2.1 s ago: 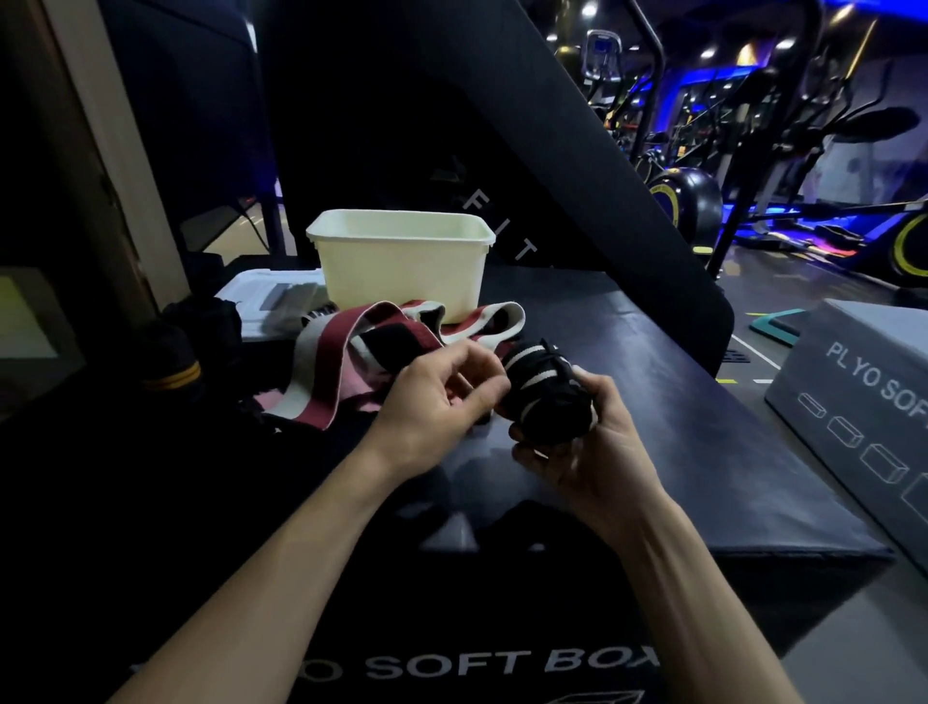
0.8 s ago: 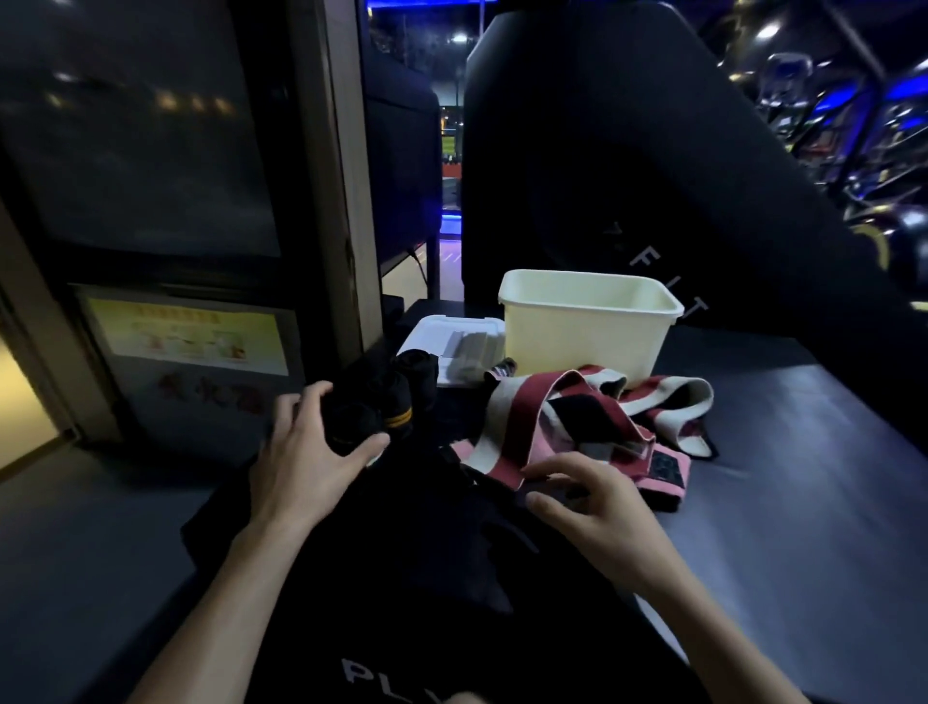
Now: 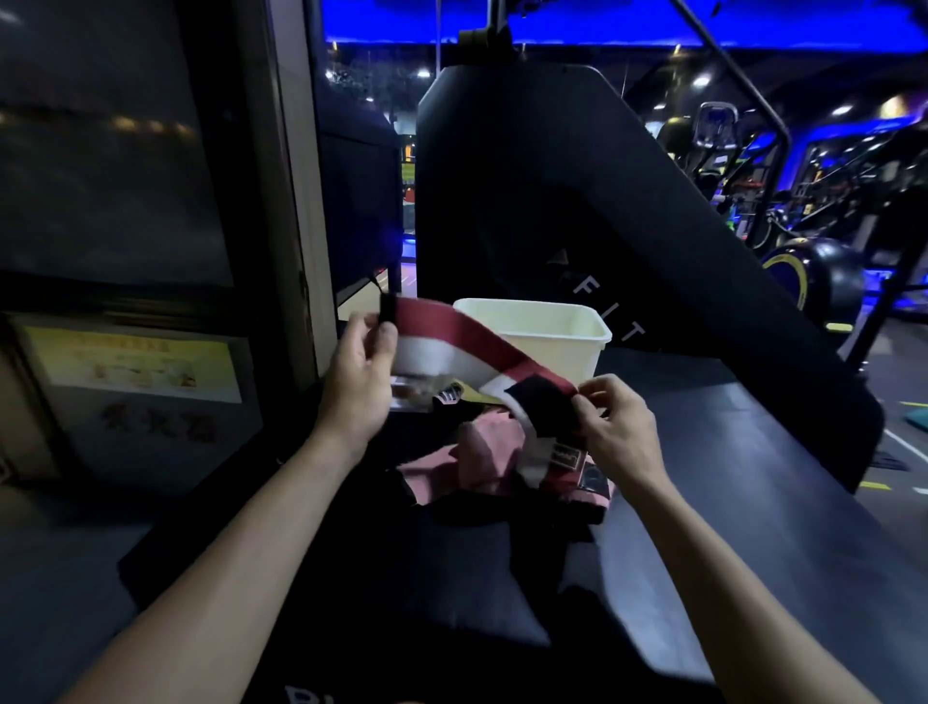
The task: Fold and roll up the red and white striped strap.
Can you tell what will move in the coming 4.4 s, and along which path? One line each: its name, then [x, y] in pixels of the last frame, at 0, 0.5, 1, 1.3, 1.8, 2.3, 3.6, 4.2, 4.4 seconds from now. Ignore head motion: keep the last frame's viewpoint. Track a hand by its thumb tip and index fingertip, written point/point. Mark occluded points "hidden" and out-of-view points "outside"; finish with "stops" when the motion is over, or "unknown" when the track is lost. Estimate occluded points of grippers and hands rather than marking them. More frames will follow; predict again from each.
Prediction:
red and white striped strap: [490, 370] [543, 368] [632, 437] [699, 494] outside outside [778, 546] [755, 548] [742, 577]
left hand: [390, 320]/[400, 321] [523, 271]/[539, 267] [569, 373]/[594, 408] [588, 423]/[575, 482] [586, 485]/[581, 508] [698, 482]/[694, 417] [694, 402]/[660, 383] [728, 499]/[735, 474] [695, 506]/[711, 483]
right hand: [577, 394]/[575, 396] [557, 445]/[568, 382] [683, 398]/[661, 395] [726, 427]/[708, 421] outside outside [747, 406]/[730, 374] [724, 402]/[717, 389] [700, 437]/[717, 419]

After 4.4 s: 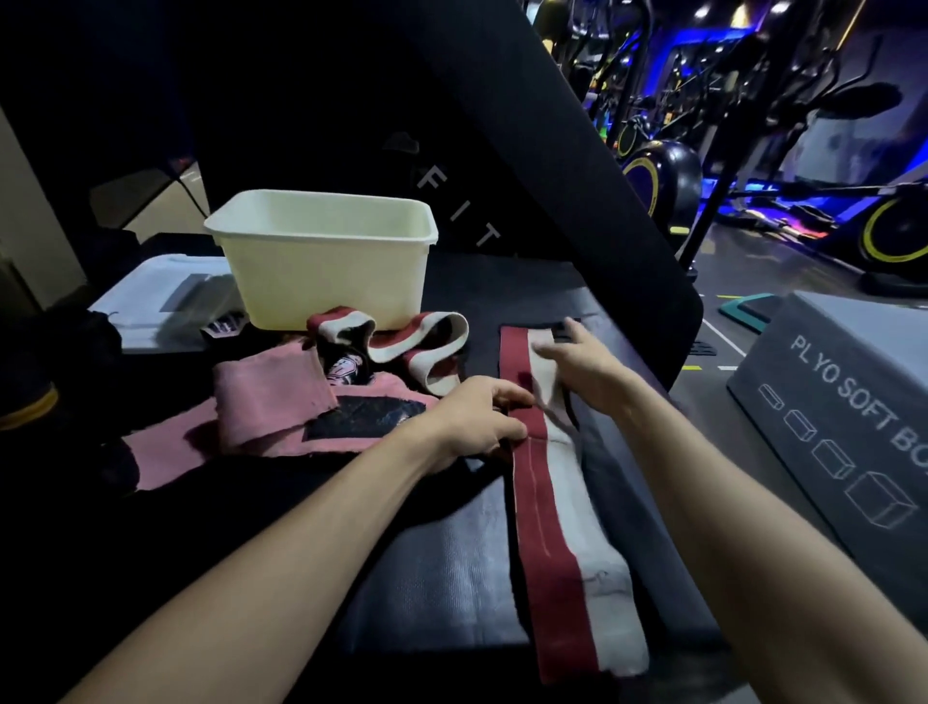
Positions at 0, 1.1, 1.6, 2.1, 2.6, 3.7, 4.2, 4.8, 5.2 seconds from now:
red and white striped strap: [558, 501] [561, 597] stops
red and white striped strap: [397, 344] [349, 332] [417, 263] [435, 169] [536, 201] [566, 389] [564, 444] [555, 474] [560, 477]
left hand: [517, 432]/[536, 403] [358, 432]/[362, 401] [362, 430]/[368, 390] [401, 338]/[368, 282] [405, 294]/[430, 331] [540, 309]/[523, 231] [539, 356]/[535, 282] [536, 399]/[521, 353] [533, 391]/[518, 349]
right hand: [533, 351]/[554, 328] [353, 343]/[367, 324] [486, 213]/[460, 205] [549, 104]/[524, 70] [647, 184]/[608, 154] [640, 369]/[591, 411] [600, 568]/[569, 460] [572, 369]/[573, 368] [553, 348]/[559, 338]

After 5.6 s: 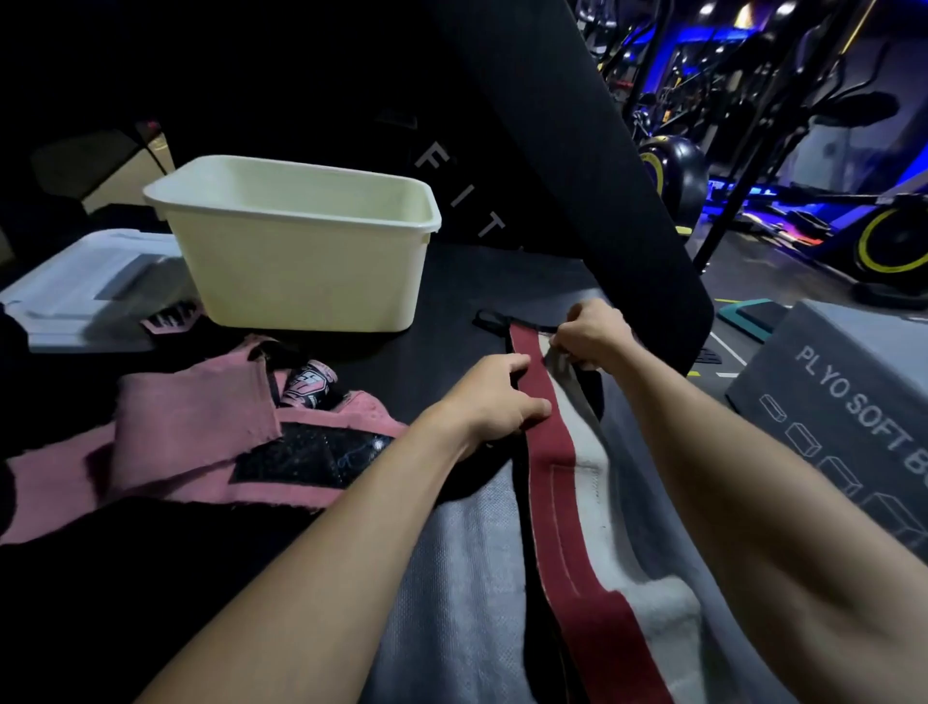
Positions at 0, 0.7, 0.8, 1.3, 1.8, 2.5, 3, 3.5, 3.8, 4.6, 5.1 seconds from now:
red and white striped strap: outside outside outside outside [597, 635] [612, 627] [604, 670] [604, 669] [605, 696] [587, 684] [595, 703]
red and white striped strap: [583, 508] [587, 495] [588, 494] [592, 500] [598, 559] [606, 585] [616, 649] [612, 652] [617, 687] [601, 670] [606, 692]
left hand: [553, 415]/[536, 371] [572, 443]/[574, 418] [572, 441]/[573, 421] [594, 474]/[597, 458] [627, 622]/[637, 597] outside/[633, 589] outside outside outside outside outside
right hand: [565, 337]/[562, 340] [554, 326]/[544, 321] [556, 331]/[551, 318] [648, 483]/[662, 486] [670, 676]/outside outside outside outside outside outside outside

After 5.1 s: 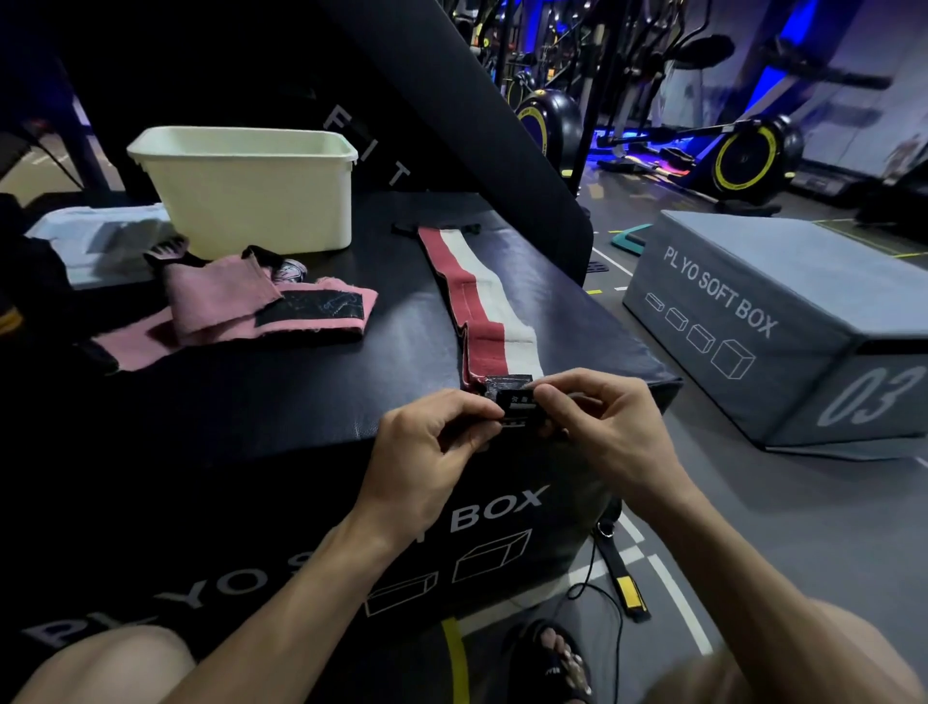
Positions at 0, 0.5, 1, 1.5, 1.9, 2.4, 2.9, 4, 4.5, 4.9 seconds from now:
left hand: [497, 427]/[500, 413] [490, 404]/[488, 381] [494, 406]/[491, 398] [494, 417]/[492, 405] [475, 335]/[469, 347] [486, 331]/[495, 317] [500, 304]/[487, 281] [509, 402]/[522, 395] [507, 415]/[514, 413] [509, 421]/[505, 416]
right hand: [538, 393]/[529, 393] [531, 409]/[514, 400] [532, 407]/[526, 401] [523, 423]/[528, 424] [527, 432]/[532, 434] [553, 414]/[541, 411] [549, 387]/[552, 399] [537, 400]/[538, 413] [530, 419]/[546, 431] [522, 431]/[554, 432]

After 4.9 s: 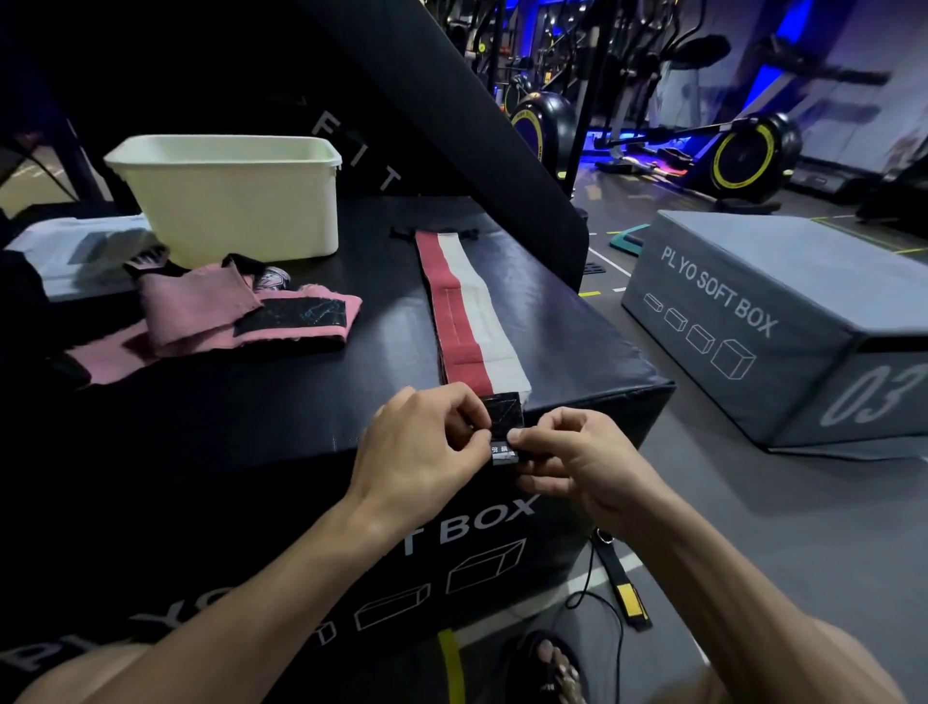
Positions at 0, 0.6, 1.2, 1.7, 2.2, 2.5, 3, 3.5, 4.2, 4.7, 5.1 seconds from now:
left hand: [490, 430]/[486, 426] [497, 454]/[492, 445] [494, 424]/[487, 427] [496, 453]/[479, 428] [489, 429]/[484, 410] [487, 413]/[487, 400] [479, 370]/[479, 381] [474, 352]/[471, 368] [495, 350]/[514, 338] [496, 329]/[505, 328] [499, 327]/[504, 326]
right hand: [505, 440]/[538, 441] [508, 435]/[528, 437] [518, 431]/[532, 440] [514, 413]/[521, 441] [504, 400]/[533, 417] [494, 435]/[499, 402] [493, 373]/[492, 396] [494, 355]/[490, 363] [501, 358]/[499, 383] [502, 351]/[502, 382] [491, 353]/[516, 388]

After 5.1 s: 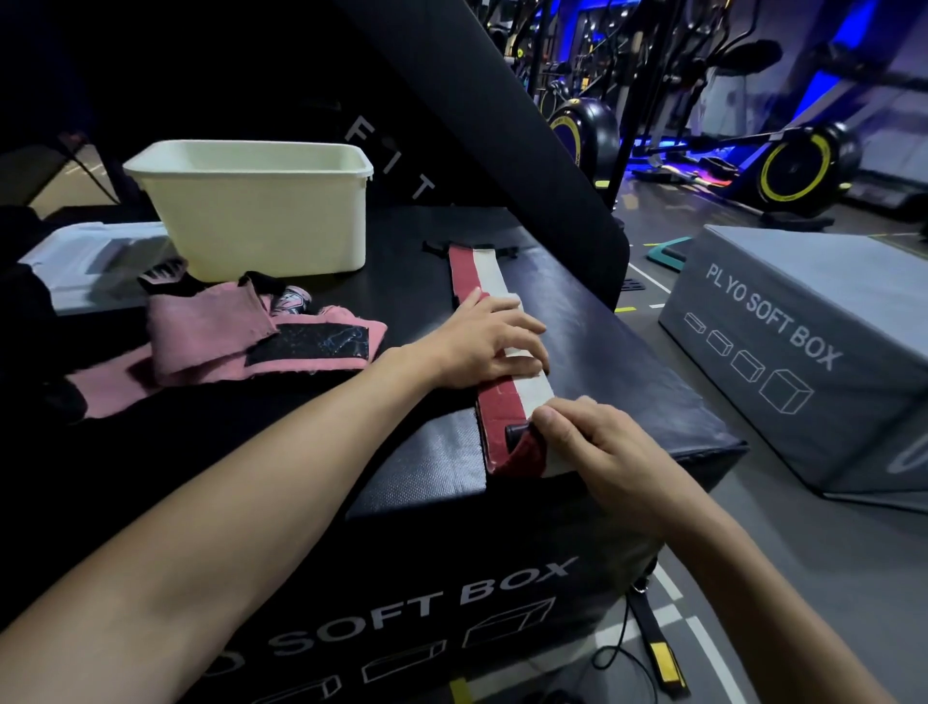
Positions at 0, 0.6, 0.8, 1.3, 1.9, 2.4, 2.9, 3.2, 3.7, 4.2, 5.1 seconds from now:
red and white striped strap: [505, 377] [505, 383] [506, 386] [501, 381] [507, 381] [505, 383] [509, 400] [513, 401] [509, 395] [509, 388] [505, 387]
red and white striped strap: [505, 372] [505, 378] [506, 380] [501, 377] [507, 377] [504, 380] [509, 398] [512, 399] [509, 392] [508, 385] [505, 383]
left hand: [540, 365]/[545, 363] [539, 363]/[547, 362] [537, 362]/[548, 358] [528, 361]/[540, 354] [536, 361]/[546, 359] [533, 361]/[549, 358] [534, 370]/[556, 351] [537, 369]/[555, 352] [521, 377]/[539, 353] [536, 363]/[556, 351] [539, 352]/[544, 347]
right hand: [535, 409]/[563, 449] [518, 403]/[514, 436] [512, 402]/[524, 424] [505, 394]/[521, 393] [513, 455]/[518, 410] [510, 399]/[497, 394] [501, 388]/[507, 420] [499, 389]/[506, 415] [492, 382]/[500, 377] [503, 455]/[509, 392] [508, 440]/[509, 404]

